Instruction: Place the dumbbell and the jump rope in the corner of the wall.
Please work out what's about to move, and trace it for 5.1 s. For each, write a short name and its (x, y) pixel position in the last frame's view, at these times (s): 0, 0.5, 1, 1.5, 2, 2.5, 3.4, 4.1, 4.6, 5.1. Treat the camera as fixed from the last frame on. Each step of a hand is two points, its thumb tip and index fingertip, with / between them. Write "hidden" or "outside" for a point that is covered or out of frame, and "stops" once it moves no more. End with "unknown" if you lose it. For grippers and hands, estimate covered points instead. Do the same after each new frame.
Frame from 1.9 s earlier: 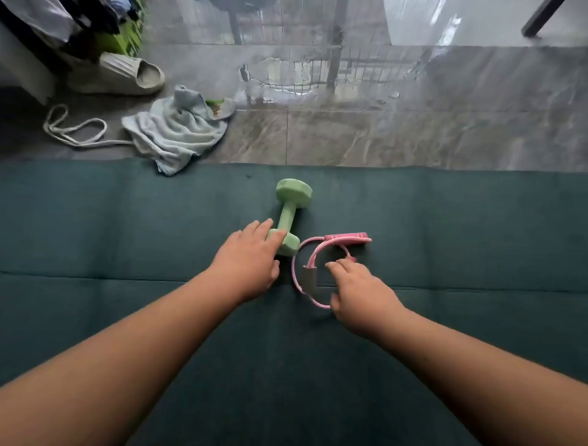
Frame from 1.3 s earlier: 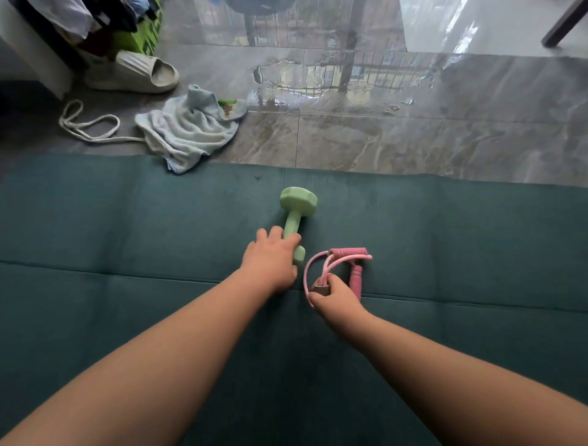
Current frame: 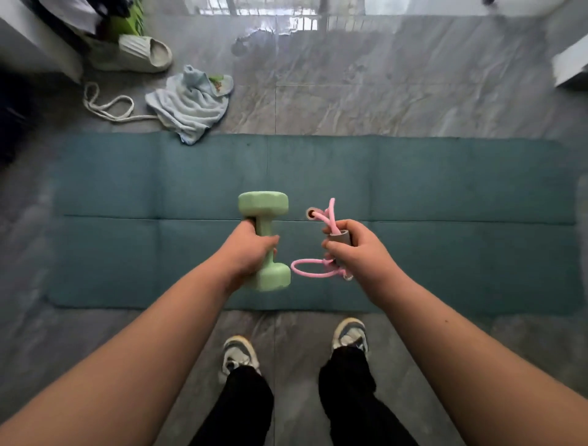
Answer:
light green dumbbell: (266, 239) hidden hidden hidden hidden hidden hidden outside outside outside
pink jump rope: (331, 244) hidden hidden hidden hidden hidden hidden outside outside outside

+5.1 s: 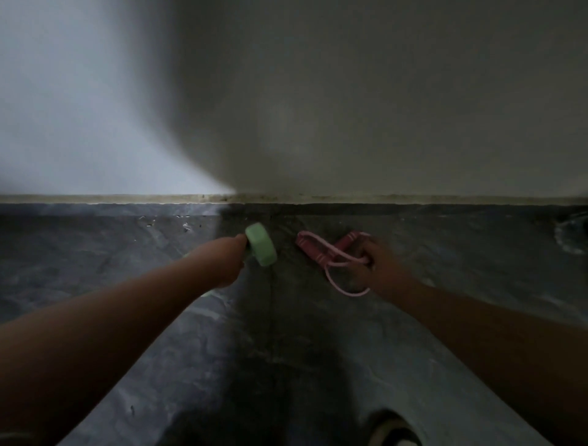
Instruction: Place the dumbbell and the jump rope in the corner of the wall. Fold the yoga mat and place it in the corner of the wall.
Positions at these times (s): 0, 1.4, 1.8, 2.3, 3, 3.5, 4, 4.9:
light green dumbbell: (244, 250) (244, 234) (244, 235) (243, 231) (243, 231) (243, 231) (243, 231) hidden
pink jump rope: (336, 257) (334, 246) (336, 244) (340, 244) (340, 244) (340, 244) (340, 244) hidden
left hand: (242, 261)/(244, 243) (249, 234)/(256, 222) (237, 259)/(256, 236) (240, 269)/(261, 248) (247, 267)/(262, 245) (218, 313)/(239, 280) unknown
right hand: (350, 264)/(361, 267) (355, 245)/(357, 219) (343, 280)/(320, 263) (324, 274)/(311, 258) (336, 281)/(320, 263) (359, 297)/(329, 251) unknown

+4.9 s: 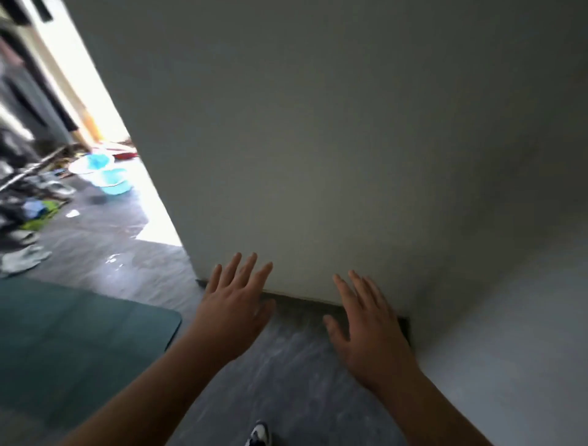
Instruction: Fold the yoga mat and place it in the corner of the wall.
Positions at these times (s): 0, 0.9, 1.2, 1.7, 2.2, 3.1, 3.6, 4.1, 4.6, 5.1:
teal and green folding yoga mat: (60, 345) (60, 345) (60, 345) (60, 345) (60, 345) (60, 345) (60, 345) (60, 345) (60, 345) (51, 336)
left hand: (273, 298)/(270, 259) outside outside outside outside outside outside outside outside outside
right hand: (327, 315)/(337, 278) outside outside outside outside outside outside outside outside outside

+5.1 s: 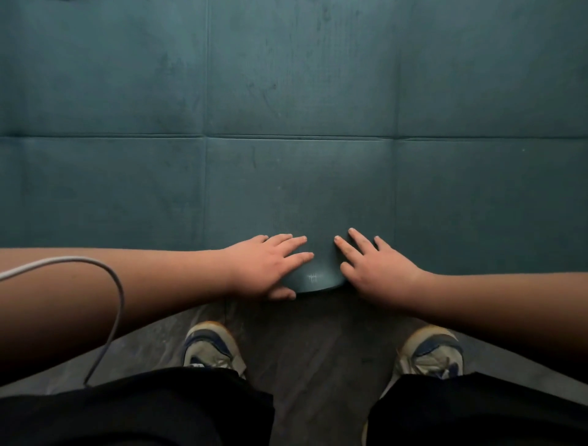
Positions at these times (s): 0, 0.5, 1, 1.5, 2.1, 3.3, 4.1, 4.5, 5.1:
teal and green folding yoga mat: (300, 140) (301, 135) (312, 60) (317, 43) (310, 64) (312, 125) (391, 112) (391, 112) (534, 102)
left hand: (297, 293)/(312, 248) (267, 228)/(298, 203) (250, 35)/outside (286, 28)/outside (282, 123)/(286, 76) (258, 191)/(298, 157) (433, 126)/(461, 77) (497, 137)/(538, 95) (514, 162)/(558, 123)
right hand: (355, 275)/(346, 259) (385, 218)/(374, 207) (441, 31)/outside (364, 75)/(362, 4) (371, 137)/(357, 77) (397, 192)/(366, 149) (476, 139)/(488, 95) (569, 151)/outside outside

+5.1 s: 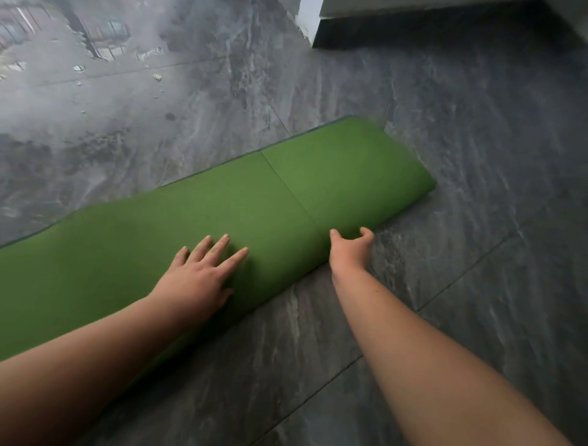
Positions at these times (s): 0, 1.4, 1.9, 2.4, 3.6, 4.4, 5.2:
teal and green folding yoga mat: (207, 239) (13, 344) outside outside outside hidden outside
left hand: (234, 285)/(246, 241) (100, 381)/(103, 320) (5, 413)/(40, 339) outside outside unknown
right hand: (333, 230)/(362, 230) (215, 331)/(193, 270) (198, 334)/(139, 311) (173, 361)/(135, 324) (118, 347)/(112, 283) outside outside

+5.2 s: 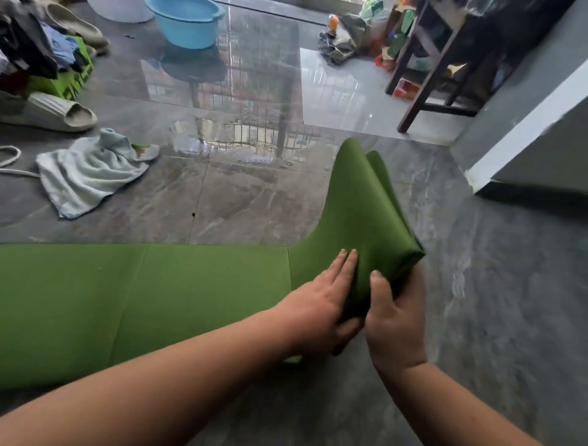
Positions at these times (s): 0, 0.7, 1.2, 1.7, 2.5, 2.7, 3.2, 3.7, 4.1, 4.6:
teal and green folding yoga mat: (289, 285) (161, 289) (148, 300) (142, 305) (148, 301) (174, 275) (246, 198) (248, 216) (241, 220) (208, 248)
left hand: (360, 313)/(350, 248) (178, 300)/(177, 264) (154, 344)/(155, 305) (151, 381)/(162, 324) (107, 374)/(99, 314) (96, 356)/(106, 295) (205, 225)/(197, 180) (233, 236)/(238, 200) (238, 232)/(238, 208) (174, 258)/(215, 182)
right hand: (376, 271)/(389, 250) (205, 362)/(209, 301) (258, 381)/(238, 328) (238, 374)/(217, 330) (195, 349)/(178, 308) (226, 316)/(219, 271) (266, 242)/(277, 216) (260, 257)/(269, 229) (237, 254)/(277, 218) (269, 288)/(256, 238)

